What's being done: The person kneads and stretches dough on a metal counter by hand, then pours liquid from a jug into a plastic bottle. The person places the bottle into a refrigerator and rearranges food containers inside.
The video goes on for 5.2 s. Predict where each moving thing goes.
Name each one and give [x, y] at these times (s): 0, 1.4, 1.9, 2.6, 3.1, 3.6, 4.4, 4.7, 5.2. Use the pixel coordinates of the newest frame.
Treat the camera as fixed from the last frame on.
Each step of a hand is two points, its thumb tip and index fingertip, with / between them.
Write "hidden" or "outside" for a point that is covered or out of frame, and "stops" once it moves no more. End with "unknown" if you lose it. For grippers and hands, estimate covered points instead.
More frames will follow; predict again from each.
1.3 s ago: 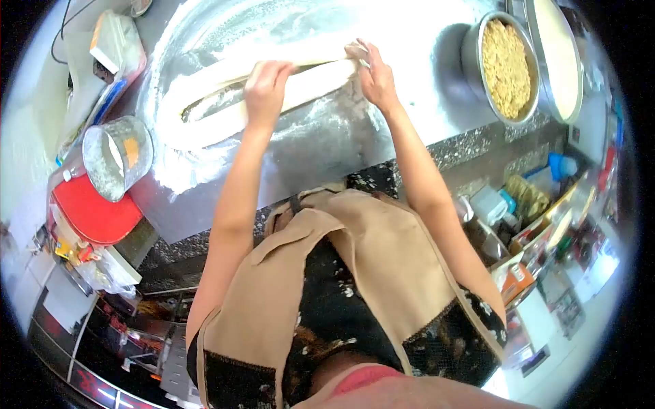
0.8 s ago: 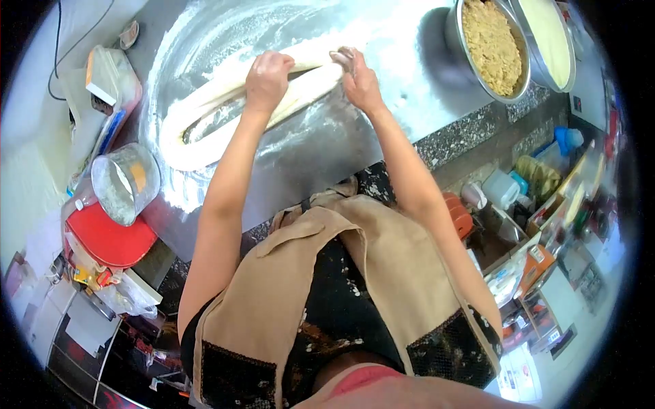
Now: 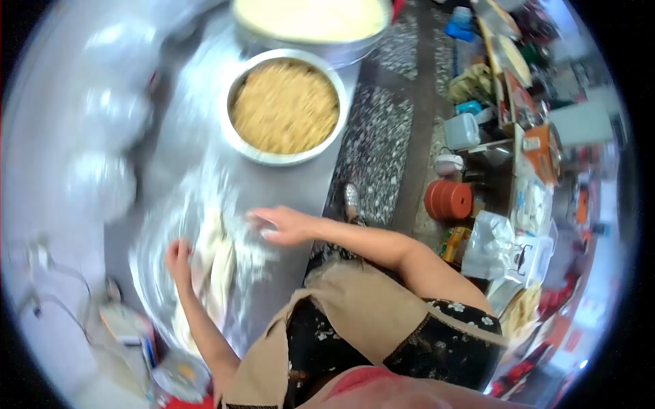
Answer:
long white dough rope: hidden hidden hidden hidden hidden [531, 17] [530, 6] outside outside
left hand: [187, 240]/[190, 240] outside outside outside outside [523, 8]/[521, 8] outside/[527, 3] outside outside
right hand: [267, 232]/[250, 215] outside outside outside [513, 10]/[511, 11] [535, 25]/[533, 25] [541, 19]/[539, 18] outside outside

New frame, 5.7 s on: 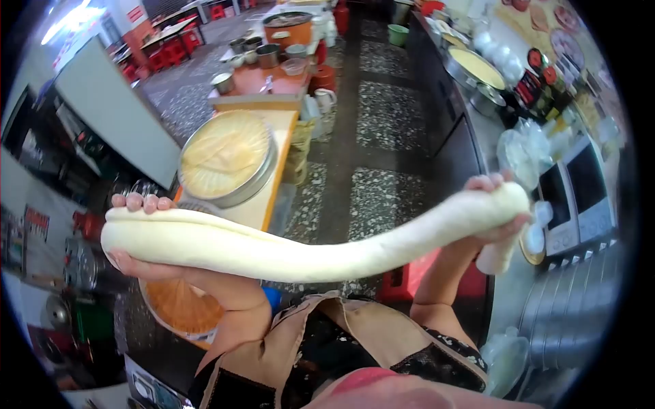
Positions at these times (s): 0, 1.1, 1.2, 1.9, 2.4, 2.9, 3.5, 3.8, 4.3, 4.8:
long white dough rope: [317, 263] [406, 20] [403, 19] [426, 16] [456, 39] [459, 42] [459, 42] [459, 42] hidden hidden
left hand: [118, 249]/[123, 203] outside/[379, 2] outside/[378, 3] outside [457, 31]/[460, 31] [431, 16]/[433, 16] [408, 4]/[409, 5] outside outside outside
right hand: [524, 219]/[504, 168] [437, 13]/[437, 12] [425, 9]/[426, 8] [440, 9]/[446, 12] [450, 36]/[454, 39] [448, 29]/[451, 31] [449, 35]/[454, 37] outside outside outside

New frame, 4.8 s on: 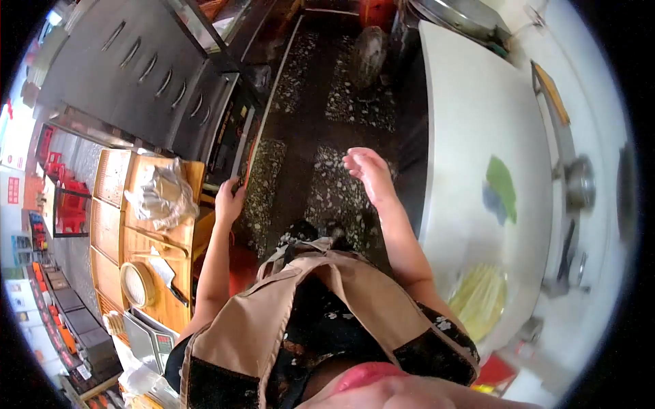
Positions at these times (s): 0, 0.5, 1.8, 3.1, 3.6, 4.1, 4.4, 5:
round metal floor fan: [368, 56] [368, 56] [362, 52] [345, 35] [345, 33] [345, 36] [346, 27] [355, 16]
left hand: [240, 187]/[236, 179] [306, 43]/[307, 41] [353, 32]/[351, 34] [318, 30]/[316, 32] [318, 28]/[316, 32] [318, 28]/[316, 33] [316, 29]/[315, 33] [338, 11]/[338, 8]
right hand: [359, 155]/[351, 152] [380, 31]/[373, 34] [390, 63]/[383, 68] [352, 28]/[352, 30] [351, 27]/[348, 28] [362, 19]/[368, 20] [368, 17]/[373, 19] [387, 46]/[390, 52]

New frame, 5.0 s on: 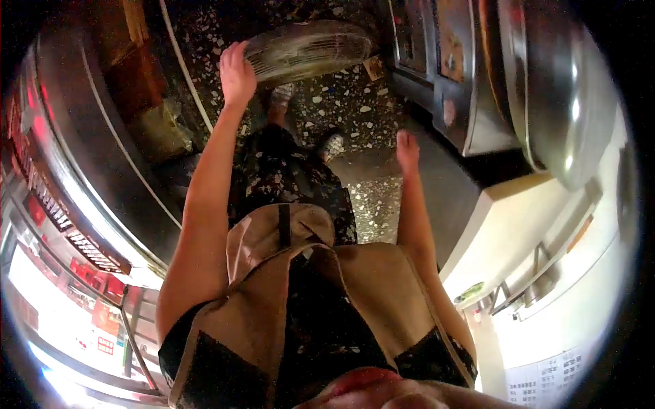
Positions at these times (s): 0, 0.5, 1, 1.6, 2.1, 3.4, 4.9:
left hand: [247, 58]/[240, 41] [267, 66]/[273, 35] [262, 66]/[275, 33] [262, 61]/[274, 30] [301, 115]/[302, 80] [376, 353]/[377, 354] [409, 349]/[413, 350]
right hand: [400, 132]/[403, 133] [398, 189]/[400, 186] [379, 164]/[379, 157] [378, 170]/[380, 165] [384, 215]/[389, 210] [326, 335]/[326, 332] [414, 343]/[415, 337]

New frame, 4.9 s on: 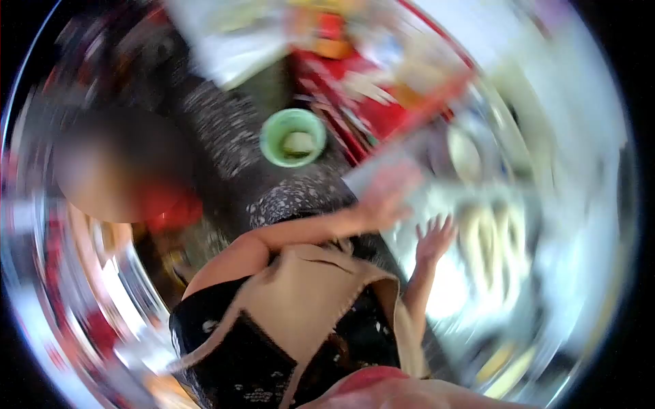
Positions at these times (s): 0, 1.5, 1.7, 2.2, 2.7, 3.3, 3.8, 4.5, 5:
pink and white tissue pack: hidden hidden hidden hidden hidden [90, 49] [90, 49] [89, 53] [103, 21]
left hand: [414, 212]/[421, 180] [104, 242]/[107, 240] [116, 230]/[119, 228] [98, 126]/[100, 125] [92, 100]/[92, 101] [99, 45]/[100, 44] [87, 49]/[88, 49] [87, 52]/[86, 55] [100, 27]/[100, 26]
right hand: [455, 223]/[446, 215] [98, 222]/[101, 226] [96, 214]/[97, 217] [105, 103]/[106, 106] [100, 69]/[101, 72] [119, 30]/[120, 32] [107, 30]/[107, 32] [113, 27]/[113, 28] [108, 16]/[107, 19]

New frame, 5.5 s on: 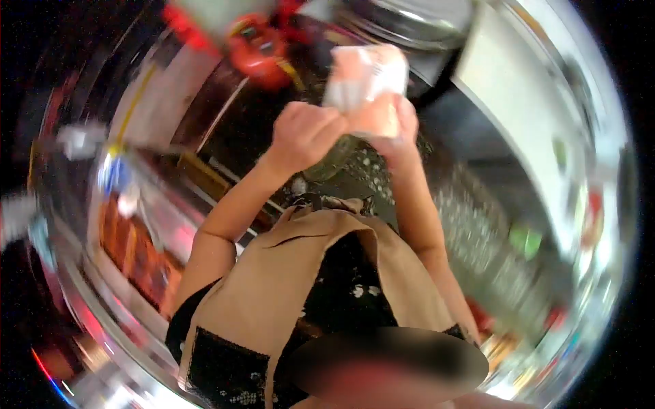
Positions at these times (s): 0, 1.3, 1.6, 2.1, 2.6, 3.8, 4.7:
pink and white tissue pack: [365, 90] [561, 292] [561, 307] [565, 319] [578, 304] [602, 269] [606, 276]
white tissue sheet: hidden [580, 326] [594, 321] [580, 336] [595, 318] [604, 291] [604, 294]
left hand: [337, 130]/[342, 122] [586, 305]/[583, 301] unknown
right hand: [402, 100]/[374, 89] [553, 298]/[554, 288] [553, 313]/[554, 306] [558, 323]/[559, 317] [575, 309]/[576, 304] [588, 250]/[586, 245] [573, 279]/[572, 278]

